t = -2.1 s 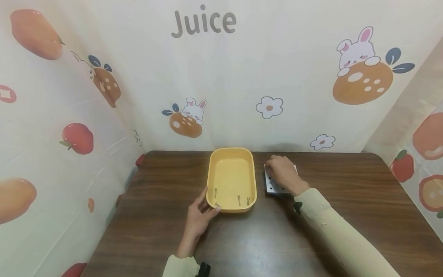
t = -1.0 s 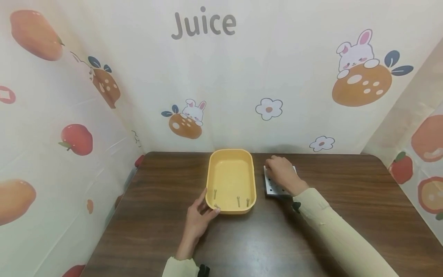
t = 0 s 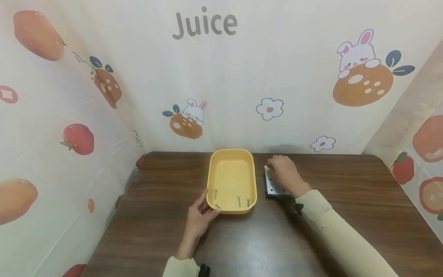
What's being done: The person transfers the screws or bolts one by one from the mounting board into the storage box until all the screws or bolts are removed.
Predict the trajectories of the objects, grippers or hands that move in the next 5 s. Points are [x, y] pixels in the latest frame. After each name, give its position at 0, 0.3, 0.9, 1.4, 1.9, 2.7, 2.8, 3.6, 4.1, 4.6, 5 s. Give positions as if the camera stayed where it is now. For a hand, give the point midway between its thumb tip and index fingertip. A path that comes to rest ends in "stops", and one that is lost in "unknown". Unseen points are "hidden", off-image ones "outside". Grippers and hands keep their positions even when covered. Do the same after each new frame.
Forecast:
slim silver screw: hidden [271, 168] [264, 167] [257, 169] [250, 170] [237, 174] [235, 175] [231, 174] [228, 174] [225, 174] [222, 175]
right hand: [271, 168] [271, 167] [264, 168] [258, 169] [251, 168] [236, 173] [235, 173] [230, 173] [228, 172] [224, 171] [222, 172]

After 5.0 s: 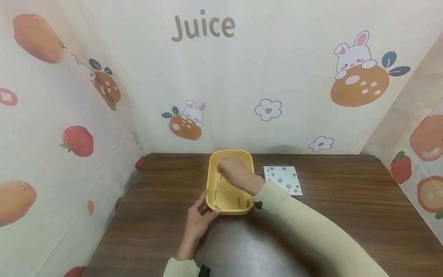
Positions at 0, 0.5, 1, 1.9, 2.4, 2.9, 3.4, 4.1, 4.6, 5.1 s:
slim silver screw: [221, 176] [217, 178] [216, 180] [217, 184] stops
right hand: [222, 173] [220, 176] [218, 178] [216, 179] [216, 180] [216, 180] [219, 180] [222, 175] [231, 173] [244, 169]

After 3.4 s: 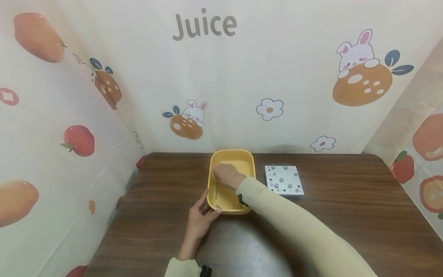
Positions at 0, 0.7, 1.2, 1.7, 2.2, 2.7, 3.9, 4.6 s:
right hand: [220, 180] [223, 174] [232, 173] [245, 169] [257, 169] [265, 171] [275, 179] [280, 183]

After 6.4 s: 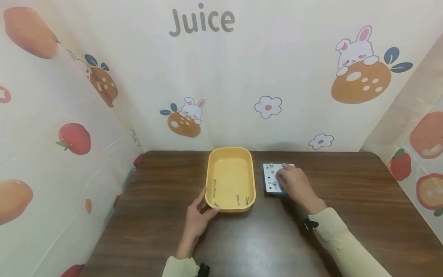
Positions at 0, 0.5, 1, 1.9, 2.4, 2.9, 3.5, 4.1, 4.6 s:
large silver bolt: [279, 177] [280, 177] [280, 176] [274, 173] [269, 174] [263, 173] [253, 173] [244, 174] [238, 174]
right hand: [280, 178] [280, 179] [283, 176] [275, 175] [269, 174] [261, 175] [251, 174] [242, 175] [236, 176]

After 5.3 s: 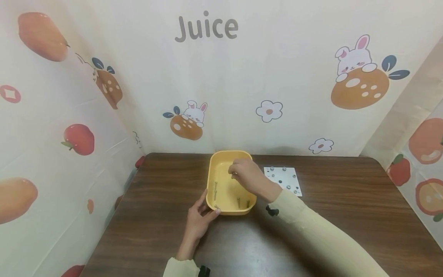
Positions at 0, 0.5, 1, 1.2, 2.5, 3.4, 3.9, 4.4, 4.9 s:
large silver bolt: [233, 175] [227, 176] [224, 177] [223, 180] [220, 184] [218, 185] stops
right hand: [231, 176] [226, 177] [225, 179] [225, 181] [220, 180] [220, 180] [228, 179] [239, 174] [248, 173]

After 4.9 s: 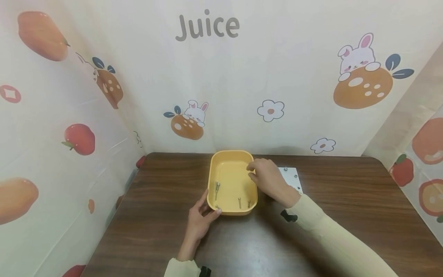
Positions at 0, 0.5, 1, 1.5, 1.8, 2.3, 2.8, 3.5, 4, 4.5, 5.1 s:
right hand: [249, 173] [265, 172] [276, 176] [284, 179] [282, 178] [277, 177] [276, 176] [273, 176] [273, 176] [274, 176] [271, 169]

